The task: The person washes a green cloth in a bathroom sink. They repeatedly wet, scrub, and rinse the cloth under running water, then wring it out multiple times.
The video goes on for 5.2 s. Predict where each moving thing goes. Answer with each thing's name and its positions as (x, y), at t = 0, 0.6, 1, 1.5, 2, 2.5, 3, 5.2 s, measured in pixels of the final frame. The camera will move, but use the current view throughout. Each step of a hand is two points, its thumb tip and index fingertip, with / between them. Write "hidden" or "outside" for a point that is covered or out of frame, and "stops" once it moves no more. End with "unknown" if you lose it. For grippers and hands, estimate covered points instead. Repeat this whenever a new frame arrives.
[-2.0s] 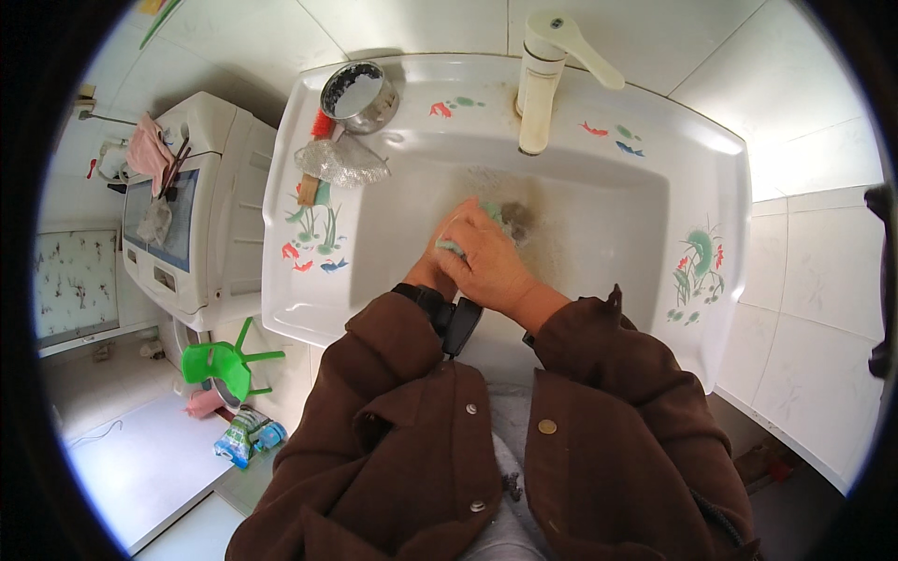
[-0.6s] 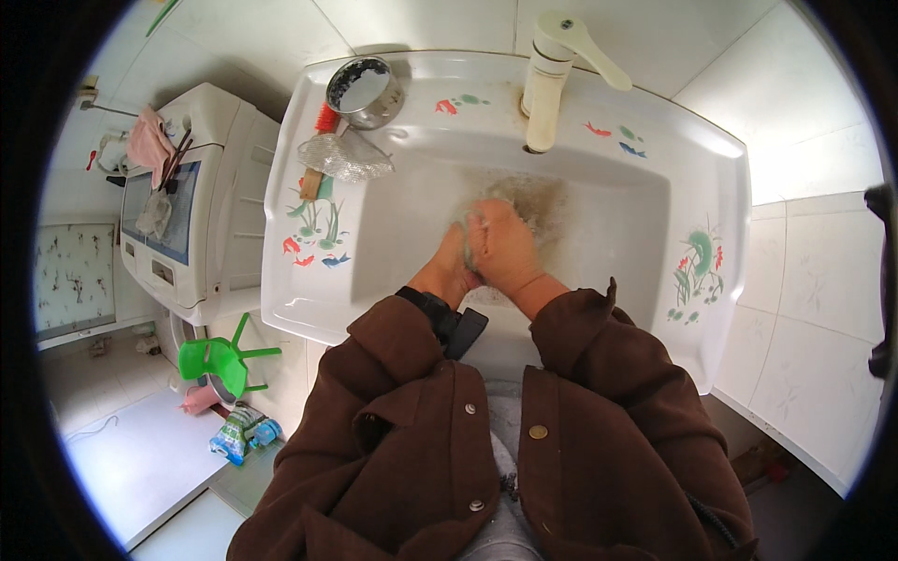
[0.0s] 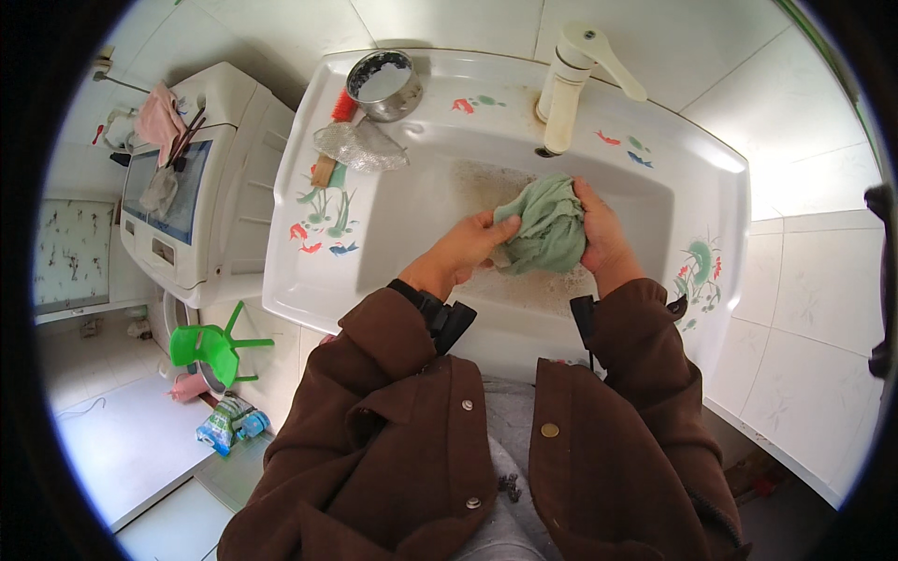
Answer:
green cloth: (542, 229) (527, 220) (521, 221) (474, 246) (537, 225) (524, 232) hidden (478, 233)
left hand: (520, 217)/(520, 224) (449, 186)/(443, 193) (499, 210)/(453, 203) (484, 196)/(505, 211) (508, 208)/(494, 202) (487, 212)/(495, 223) (501, 202)/(519, 215) (483, 197)/(505, 211)
right hand: (577, 179)/(553, 184) (563, 228)/(575, 211) (552, 228)/(548, 207) (475, 228)/(484, 221) (558, 209)/(569, 208) (557, 223)/(555, 199) (481, 217)/(488, 213) (489, 240)/(477, 231)

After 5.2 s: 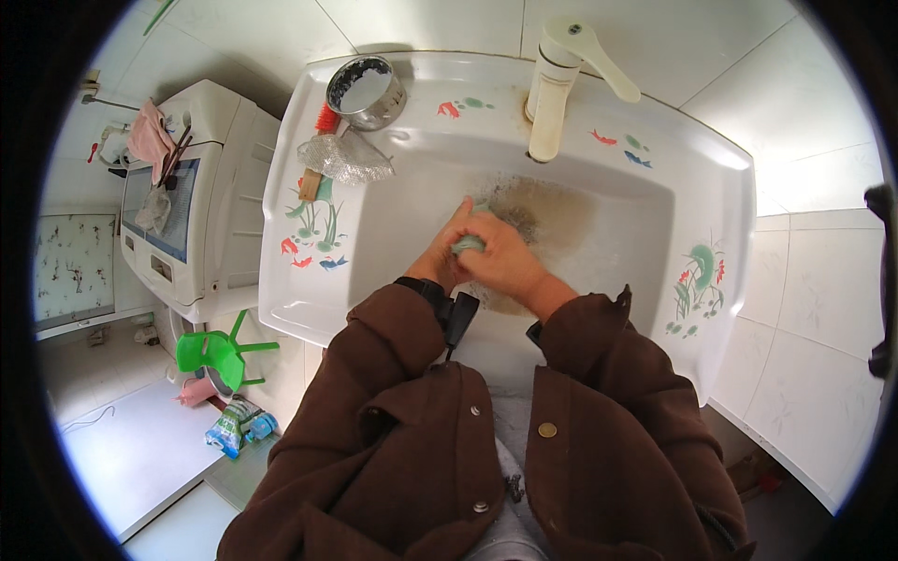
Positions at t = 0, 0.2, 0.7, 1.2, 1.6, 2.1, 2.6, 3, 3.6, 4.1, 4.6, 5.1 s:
green cloth: (470, 241) (485, 235) (518, 223) (529, 235) (466, 248) (516, 239) (497, 239) (507, 232) (521, 222) (513, 225) (503, 229) (515, 228)
left hand: (473, 203)/(499, 216) (486, 208)/(509, 215) (515, 204)/(525, 210) (500, 223)/(487, 226) (475, 202)/(494, 221) (507, 208)/(519, 213) (473, 198)/(478, 209) (480, 204)/(502, 216) (478, 201)/(471, 216) (477, 197)/(497, 205) (489, 194)/(493, 203) (436, 143)/(429, 112)
right hand: (480, 249)/(468, 240) (463, 228)/(469, 216) (541, 197)/(533, 207) (558, 241)/(559, 217) (460, 250)/(461, 240) (529, 208)/(538, 204) (510, 237)/(498, 228) (473, 220)/(477, 216) (554, 231)/(555, 206) (472, 222)/(474, 220) (518, 201)/(526, 203) (525, 210)/(533, 211)

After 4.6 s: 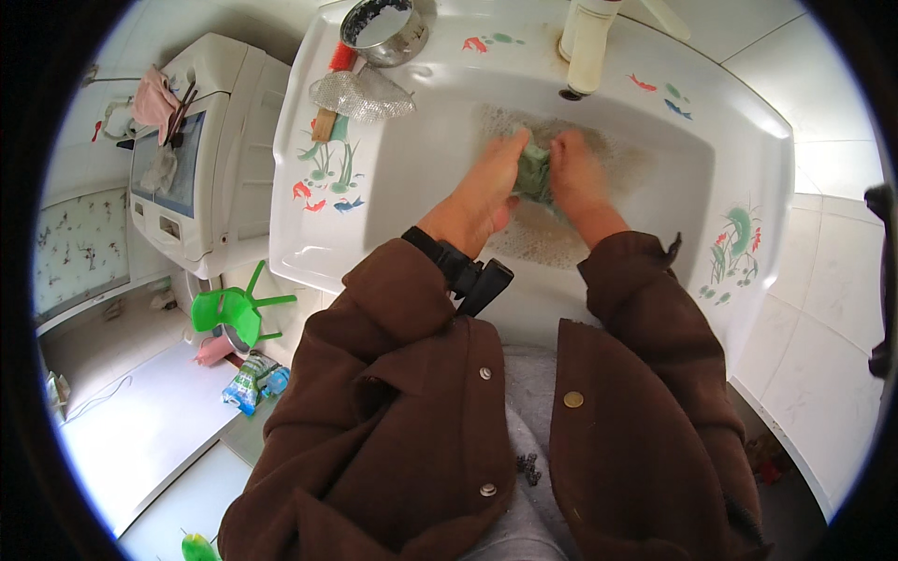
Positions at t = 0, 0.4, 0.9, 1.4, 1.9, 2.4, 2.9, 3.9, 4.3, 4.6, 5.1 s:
green cloth: (533, 171) (546, 171) (539, 175) (540, 179) (543, 184) (544, 188) (542, 185) (567, 199) (551, 189) (512, 184) (534, 154)
left hand: (519, 133)/(523, 144) (466, 55)/(456, 34) (320, 122)/(319, 28) (474, 78)/(442, 46) unknown
right hand: (550, 143)/(557, 146) (557, 153)/(565, 155) (550, 159)/(559, 159) (550, 168)/(558, 168) (547, 172)/(557, 167) (547, 173)/(556, 168) (545, 173)/(555, 170) (582, 147)/(578, 150) (578, 194)/(580, 163) (525, 190)/(516, 173) (524, 153)/(533, 149)

